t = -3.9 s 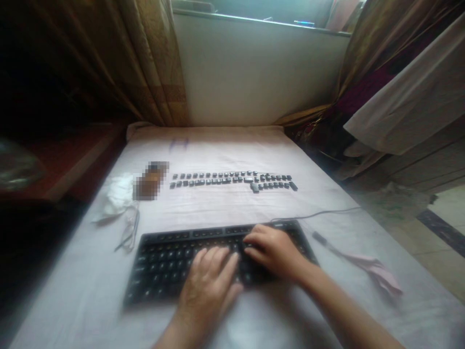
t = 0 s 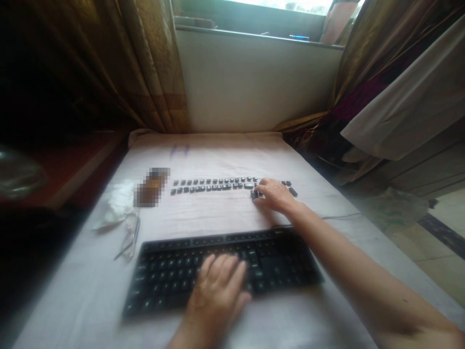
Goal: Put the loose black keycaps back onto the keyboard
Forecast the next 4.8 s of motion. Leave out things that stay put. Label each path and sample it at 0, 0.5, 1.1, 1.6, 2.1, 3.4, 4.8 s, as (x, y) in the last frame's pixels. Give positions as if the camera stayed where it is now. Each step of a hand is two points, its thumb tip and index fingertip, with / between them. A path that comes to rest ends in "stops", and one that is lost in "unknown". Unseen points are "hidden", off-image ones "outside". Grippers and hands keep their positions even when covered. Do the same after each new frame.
long black keycap: (254, 195) (258, 258) (255, 260) (254, 261) hidden (255, 262) hidden
left hand: (250, 291)/(246, 266) (250, 290)/(248, 266) (255, 295)/(255, 269) (255, 296)/(253, 269) (255, 295)/(253, 268) (256, 287)/(257, 271) (249, 290)/(249, 267)
right hand: (257, 199)/(255, 193) (262, 265)/(255, 251) (258, 264)/(253, 252) (258, 267)/(255, 255) (253, 264)/(257, 258) (305, 245)/(296, 242) (257, 254)/(253, 253)

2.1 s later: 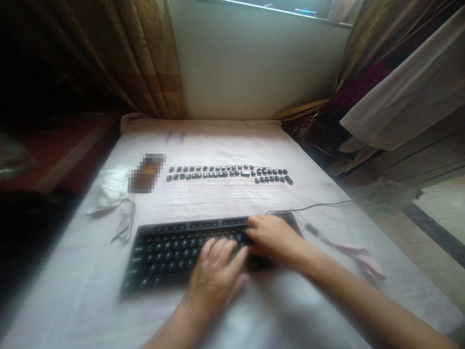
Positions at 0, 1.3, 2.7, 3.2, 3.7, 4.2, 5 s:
right hand: (247, 245)/(251, 241) (297, 228)/(288, 226) (251, 237)/(247, 236) (247, 231)/(246, 233) (247, 232)/(246, 235) (252, 237)/(245, 234) (248, 233)/(246, 236)

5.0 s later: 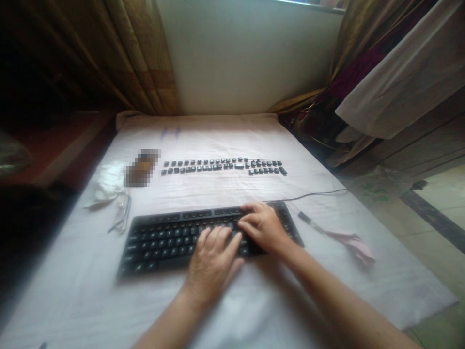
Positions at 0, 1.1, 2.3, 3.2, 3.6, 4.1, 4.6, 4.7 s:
left hand: (240, 257)/(241, 235) (231, 257)/(231, 241) (240, 257)/(232, 226) (237, 259)/(237, 238) (233, 257)/(239, 241) (230, 258)/(236, 237) (206, 261)/(205, 231) (205, 260)/(203, 229)
right hand: (239, 221)/(238, 225) (247, 233)/(241, 234) (242, 233)/(240, 223) (245, 232)/(242, 226) (243, 222)/(238, 225) (257, 220)/(245, 218) (257, 231)/(244, 228) (269, 219)/(257, 214)

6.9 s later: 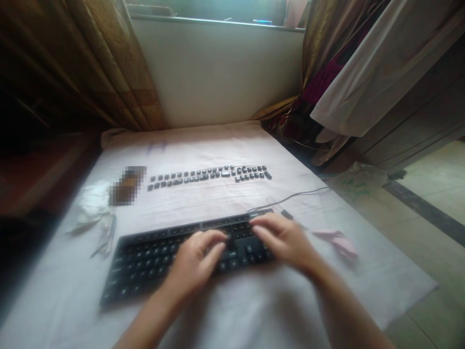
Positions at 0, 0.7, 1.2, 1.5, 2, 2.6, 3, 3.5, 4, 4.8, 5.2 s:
left hand: (219, 245)/(224, 242) (221, 243)/(222, 246) (203, 251)/(209, 244) (225, 268)/(230, 250) (225, 271)/(229, 251) (228, 282)/(230, 261) (233, 281)/(233, 259) (235, 284)/(235, 261) (235, 280)/(235, 259) (228, 278)/(232, 261) (228, 278)/(233, 260)
right hand: (257, 227)/(250, 225) (223, 258)/(212, 237) (236, 247)/(232, 233) (232, 248)/(230, 236) (237, 241)/(229, 234) (232, 237)/(230, 235) (231, 236)/(230, 236) (231, 235)/(231, 236) (229, 234)/(230, 237) (235, 231)/(229, 236) (234, 234)/(230, 235)

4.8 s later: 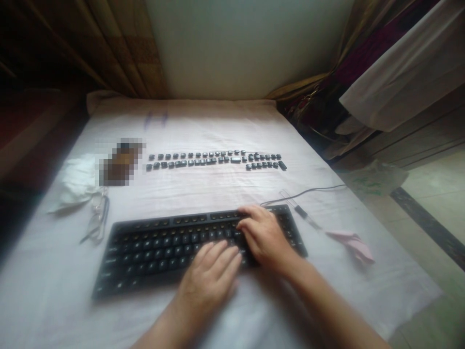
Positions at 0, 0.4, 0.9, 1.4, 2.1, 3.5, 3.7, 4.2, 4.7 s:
wire keycap puller with black handle: (301, 211) (301, 211) (301, 211) (301, 211) (301, 211) (301, 211) (301, 211) (304, 211) (287, 218)
left hand: (236, 277)/(241, 258) (236, 276)/(242, 257) (238, 275)/(244, 257) (240, 275)/(244, 254) (241, 276)/(243, 250) (235, 269)/(235, 242) (239, 270)/(239, 241) (237, 244)/(237, 233) (237, 238)/(236, 236)
right hand: (246, 226)/(238, 230) (244, 228)/(239, 229) (242, 231)/(237, 229) (239, 231)/(237, 230) (239, 232)/(239, 232) (274, 220)/(262, 213) (307, 220)/(302, 203) (305, 220)/(307, 223) (267, 217)/(260, 217)

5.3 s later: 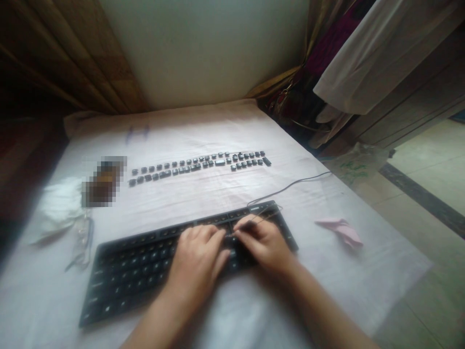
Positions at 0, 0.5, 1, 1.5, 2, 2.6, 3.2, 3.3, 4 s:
wire keycap puller with black handle: (248, 224) (235, 234) (221, 232) (230, 258) (237, 229) (268, 209) (305, 191) (309, 193) (299, 199)
left hand: (223, 249)/(225, 234) (212, 257)/(214, 237) (214, 259)/(215, 237) (219, 261)/(215, 237) (219, 261)/(215, 237) (231, 262)/(230, 238) (232, 267)/(230, 241) (232, 264)/(230, 241) (230, 248)/(228, 236)
right hand: (238, 230)/(235, 232) (231, 237)/(226, 241) (221, 240)/(223, 246) (232, 248)/(222, 249) (232, 230)/(226, 236) (259, 215)/(255, 222) (299, 200)/(295, 194) (306, 201)/(303, 194) (302, 207)/(300, 204)

